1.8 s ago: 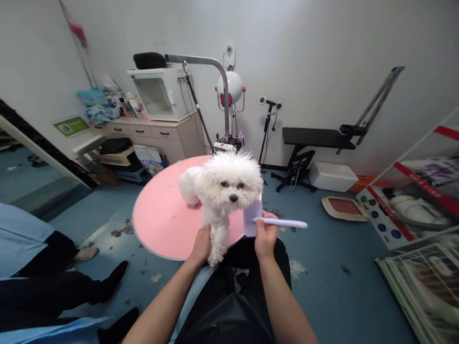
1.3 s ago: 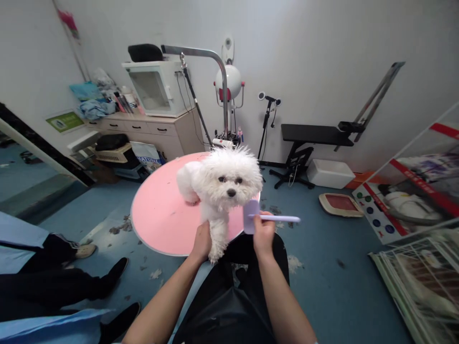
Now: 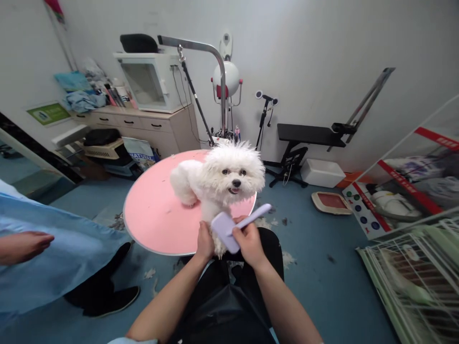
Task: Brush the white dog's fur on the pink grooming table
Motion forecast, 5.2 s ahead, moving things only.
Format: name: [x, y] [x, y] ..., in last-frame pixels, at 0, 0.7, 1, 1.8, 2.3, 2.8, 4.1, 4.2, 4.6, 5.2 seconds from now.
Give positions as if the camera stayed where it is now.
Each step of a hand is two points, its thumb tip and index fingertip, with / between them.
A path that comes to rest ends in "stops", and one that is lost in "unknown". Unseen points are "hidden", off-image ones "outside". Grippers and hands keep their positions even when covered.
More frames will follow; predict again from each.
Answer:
lavender slicker brush: [238, 226] [267, 215] [269, 218] [267, 219] [229, 263] [248, 245] [243, 225] [266, 230] [229, 248] [272, 229]
fluffy white dog: [215, 184] [216, 187] [216, 187] [214, 185] [218, 186] [210, 186] [205, 185] [205, 189] [206, 185] [209, 187]
left hand: [204, 218]/[219, 223] [213, 218]/[215, 231] [214, 214]/[220, 229] [214, 215]/[216, 230] [214, 217]/[218, 224] [217, 228]/[219, 229] [213, 233]/[213, 228] [214, 234]/[213, 229] [212, 230]/[215, 230] [213, 229]/[219, 230]
right hand: [240, 222]/[244, 217] [253, 216]/[258, 215] [253, 219]/[258, 217] [255, 220]/[258, 221] [226, 252]/[226, 258] [243, 244]/[242, 242] [243, 228]/[248, 227] [244, 229]/[250, 228] [236, 237]/[239, 234] [252, 230]/[257, 228]

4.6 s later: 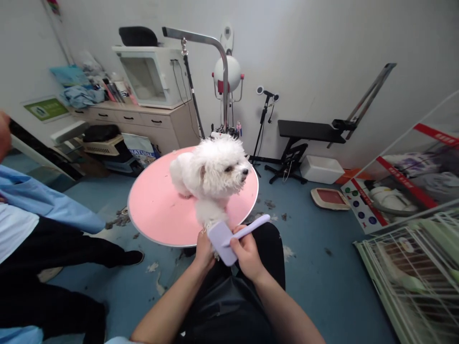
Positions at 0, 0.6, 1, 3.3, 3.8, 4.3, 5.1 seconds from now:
lavender slicker brush: [235, 237] [276, 219] [242, 238] hidden [226, 273] [235, 233] [237, 242]
right hand: [241, 227]/[243, 224] [256, 220]/[261, 219] [249, 225]/[252, 222] unknown

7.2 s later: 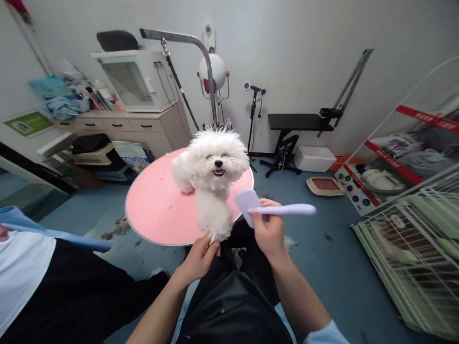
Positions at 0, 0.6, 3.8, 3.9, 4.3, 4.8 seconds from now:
lavender slicker brush: [267, 209] [241, 223] hidden [239, 179] [252, 171] [257, 168]

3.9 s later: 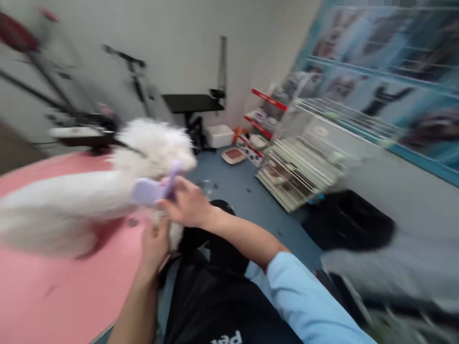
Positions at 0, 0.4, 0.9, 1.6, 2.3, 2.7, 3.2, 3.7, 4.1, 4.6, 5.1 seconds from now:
lavender slicker brush: [159, 188] [173, 172] [178, 165] [175, 176] [148, 207] [196, 171] [189, 184] [186, 196] [191, 200] [192, 210] [198, 202]
right hand: [159, 201]/[163, 186] [156, 191]/[155, 179] [153, 189]/[153, 178] [164, 199]/[163, 190] [158, 198]/[157, 190] [174, 193]/[175, 181] [182, 199]/[184, 188] [186, 203]/[186, 193] [195, 195]/[197, 187] stops

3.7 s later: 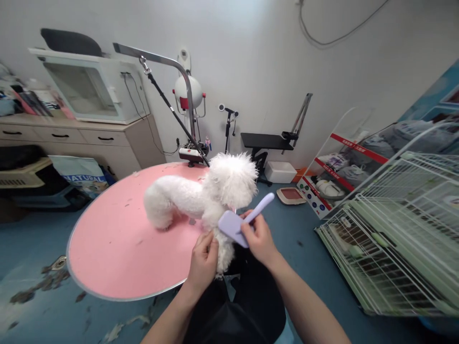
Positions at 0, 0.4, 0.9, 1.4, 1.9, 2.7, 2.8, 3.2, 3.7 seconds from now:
lavender slicker brush: [244, 222] [246, 227] [245, 235] [253, 231] [272, 222] [266, 220] [255, 237] [255, 219] [247, 226]
left hand: [217, 239]/[222, 232] [217, 238]/[222, 239] [223, 246]/[223, 233] [224, 255]/[223, 237] [225, 261]/[221, 239] stops
right hand: [243, 227]/[244, 219] [252, 224]/[254, 217] [255, 224]/[256, 217] [255, 222]/[257, 215] [257, 226]/[259, 218] [255, 229]/[256, 222] [253, 232]/[254, 224] [253, 228]/[253, 220] [252, 229]/[252, 221]

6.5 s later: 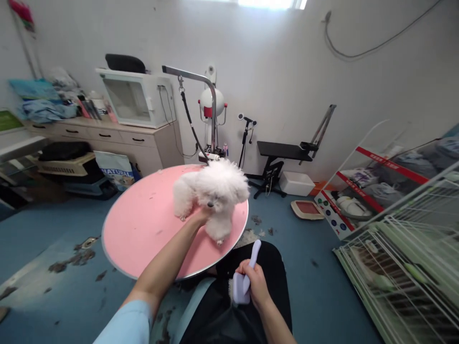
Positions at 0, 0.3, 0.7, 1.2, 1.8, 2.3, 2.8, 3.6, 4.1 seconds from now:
lavender slicker brush: [246, 277] [238, 252] [241, 259] [256, 276] [249, 229] [240, 252] [274, 230] [246, 244] [242, 257]
fluffy white dog: [211, 193] [215, 192] [219, 194] [219, 198] [214, 202] stops
left hand: [222, 204]/[222, 203] [232, 203]/[232, 204] [231, 207]/[233, 207] [237, 245]/[239, 248] [226, 258]/[228, 260] [227, 261]/[225, 264] [227, 262]/[226, 264] [229, 260]/[227, 263] [226, 263]/[226, 263]
right hand: [241, 266]/[242, 272] [235, 243]/[230, 238] [240, 245]/[242, 245] [249, 257]/[245, 265] [239, 242]/[243, 231] [242, 247]/[246, 236] [249, 239]/[253, 230] [251, 245]/[254, 236] [250, 241]/[252, 234]

